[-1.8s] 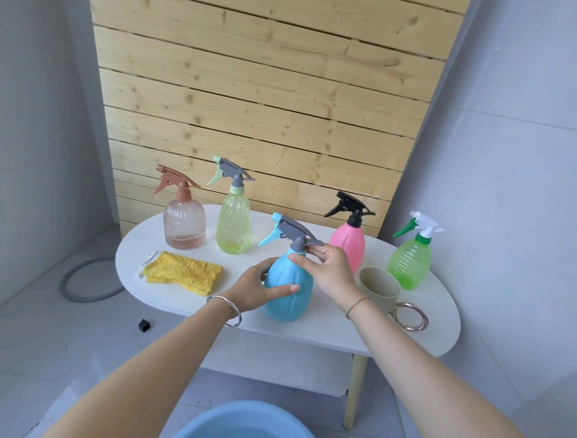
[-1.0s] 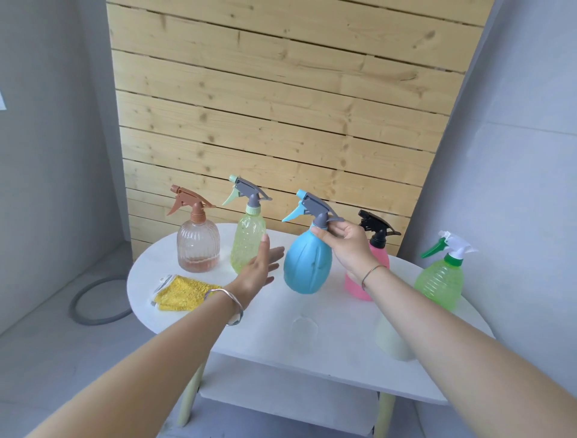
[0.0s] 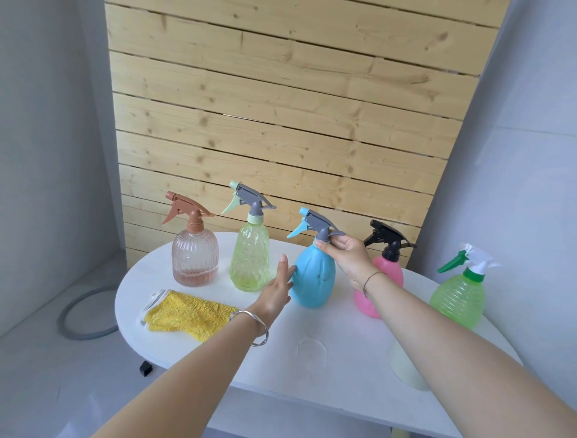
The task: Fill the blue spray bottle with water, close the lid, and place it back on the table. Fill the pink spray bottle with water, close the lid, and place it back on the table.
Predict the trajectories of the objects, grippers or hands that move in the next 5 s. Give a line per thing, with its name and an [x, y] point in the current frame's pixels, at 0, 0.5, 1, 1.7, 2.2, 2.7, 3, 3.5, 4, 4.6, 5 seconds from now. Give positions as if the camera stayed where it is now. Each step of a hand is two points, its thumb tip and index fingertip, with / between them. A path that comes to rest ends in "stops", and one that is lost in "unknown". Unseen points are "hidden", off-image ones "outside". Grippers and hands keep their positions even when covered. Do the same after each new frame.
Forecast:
pink spray bottle body: [381, 284] [381, 284] [383, 289] [418, 313] hidden hidden hidden hidden outside [363, 408] [303, 379]
black spray head with tube: [389, 238] [389, 238] [386, 237] [429, 164] outside outside outside outside [479, 49] [387, 122] [392, 117]
left hand: [284, 253]/[295, 263] [297, 256]/[302, 263] [352, 270]/[345, 277] [446, 325]/[369, 246] outside/[421, 294] unknown
right hand: [315, 243]/[317, 234] [371, 243]/[384, 244] [380, 257]/[389, 253] [422, 216]/[409, 200] outside/[515, 140] unknown

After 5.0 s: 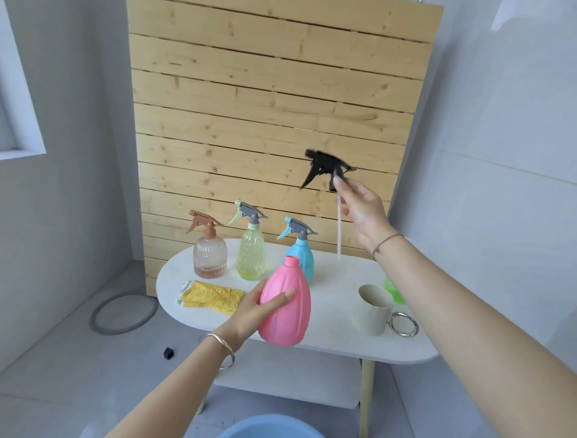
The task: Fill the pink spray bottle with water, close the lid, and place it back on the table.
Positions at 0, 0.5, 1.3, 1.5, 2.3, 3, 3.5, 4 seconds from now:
pink spray bottle body: [285, 303] [264, 291] [287, 301] [295, 312] outside outside outside outside
black spray head with tube: [328, 166] [297, 295] [300, 306] stops
cream mug with ring handle: [373, 310] [373, 310] [373, 310] [373, 310] [390, 374] outside outside outside
left hand: [293, 291]/[289, 278] [271, 283]/[261, 268] [296, 294]/[282, 278] [307, 305]/[290, 289] outside/[282, 398] outside outside outside
right hand: [334, 179]/[334, 178] [301, 297]/[303, 299] [375, 270]/[374, 266] [403, 305]/[399, 311] [443, 379]/[442, 397] outside outside outside

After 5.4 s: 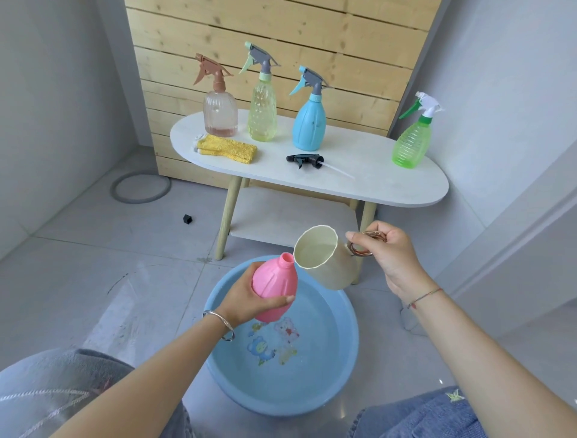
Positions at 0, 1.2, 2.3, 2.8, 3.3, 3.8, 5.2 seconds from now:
pink spray bottle body: [275, 287] [277, 293] [278, 296] [278, 297] [279, 299] [280, 301] [249, 286]
cream mug with ring handle: [326, 257] [329, 259] [325, 253] [321, 253] [317, 253] [314, 252] [306, 335]
left hand: [291, 298]/[274, 266] [295, 307]/[276, 272] [296, 310]/[277, 276] [296, 310]/[277, 277] [296, 311]/[278, 278] [297, 313]/[278, 280] [271, 288]/[244, 269]
right hand: [346, 233]/[365, 241] [336, 234]/[357, 242] [331, 233]/[349, 237] [328, 234]/[346, 236] [322, 239]/[341, 238] [318, 240]/[334, 239] [311, 315]/[325, 324]

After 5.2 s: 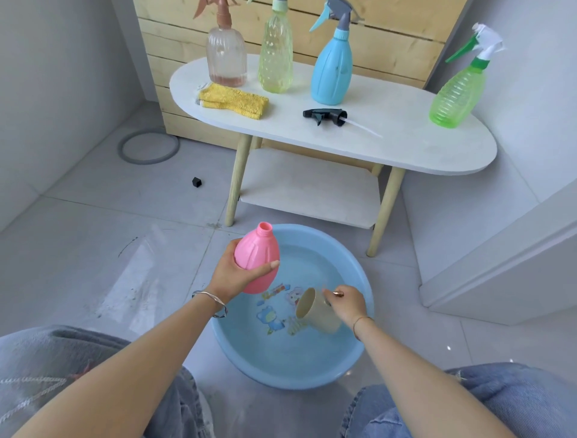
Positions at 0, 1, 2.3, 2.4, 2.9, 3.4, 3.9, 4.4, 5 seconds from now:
pink spray bottle body: [257, 259] [252, 252] [287, 259] [286, 261] [287, 263] [288, 265] [289, 268] [289, 271] [290, 273]
cream mug with ring handle: [317, 311] [311, 311] [346, 226] [347, 225] [349, 228] [348, 229] [351, 228] [350, 227] [344, 228]
left hand: [281, 263]/[252, 240] [271, 256]/[247, 234] [309, 275]/[287, 235] [308, 275]/[287, 236] [308, 278]/[287, 240] [308, 279]/[288, 242] [308, 282]/[288, 246] [309, 285]/[290, 248] [308, 288]/[288, 251]
right hand: [324, 290]/[338, 301] [327, 302]/[343, 306] [375, 199]/[402, 214] [374, 197]/[402, 211] [367, 196]/[396, 208] [362, 198]/[390, 212] [361, 197]/[390, 210] [357, 198]/[388, 209] [349, 204]/[378, 211]

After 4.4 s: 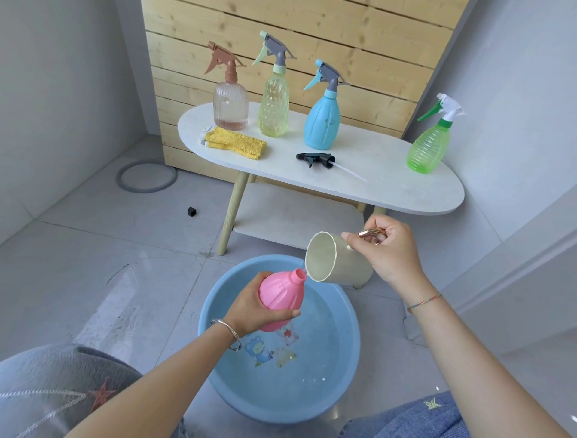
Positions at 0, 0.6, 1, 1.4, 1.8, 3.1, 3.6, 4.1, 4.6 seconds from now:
pink spray bottle body: [281, 299] [282, 301] [282, 301] [282, 301] [280, 302] [259, 287] [257, 286] [253, 282] [259, 276]
cream mug with ring handle: [337, 259] [332, 260] [327, 259] [324, 256] [321, 254] [311, 339] [304, 349] [298, 325] [325, 270]
left hand: [299, 312]/[282, 277] [299, 315]/[280, 280] [299, 316]/[281, 280] [299, 314]/[281, 280] [299, 315]/[281, 282] [278, 294]/[256, 268] [275, 294]/[252, 267] [272, 287]/[248, 263] [278, 284]/[256, 256]
right hand: [343, 233]/[370, 244] [336, 238]/[361, 245] [333, 239]/[358, 246] [325, 242]/[350, 244] [319, 244]/[343, 245] [314, 321]/[329, 326] [304, 332]/[318, 338] [315, 318]/[331, 323] [350, 255]/[368, 268]

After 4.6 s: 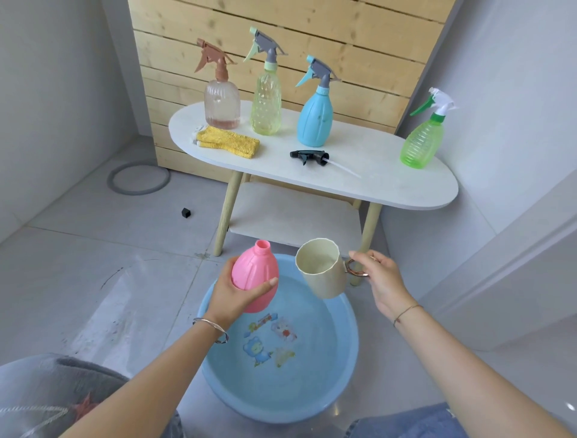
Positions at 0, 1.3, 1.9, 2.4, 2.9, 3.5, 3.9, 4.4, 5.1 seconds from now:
pink spray bottle body: [255, 275] [276, 295] [278, 297] [278, 299] [278, 300] [276, 301] [275, 299] [274, 299] [258, 289]
cream mug with ring handle: [321, 267] [331, 261] [330, 260] [330, 257] [325, 256] [319, 253] [314, 249] [310, 248] [305, 326]
left hand: [274, 283]/[252, 255] [297, 310]/[276, 273] [297, 311]/[277, 274] [297, 313]/[278, 276] [298, 313]/[278, 277] [296, 312]/[276, 278] [296, 310]/[275, 277] [295, 309]/[274, 277] [278, 295]/[256, 268]
right hand: [346, 252]/[365, 264] [346, 233]/[372, 247] [341, 233]/[365, 246] [337, 234]/[364, 244] [332, 236]/[358, 244] [322, 237]/[348, 243] [312, 241]/[337, 243] [309, 240]/[334, 245] [309, 307]/[328, 314]

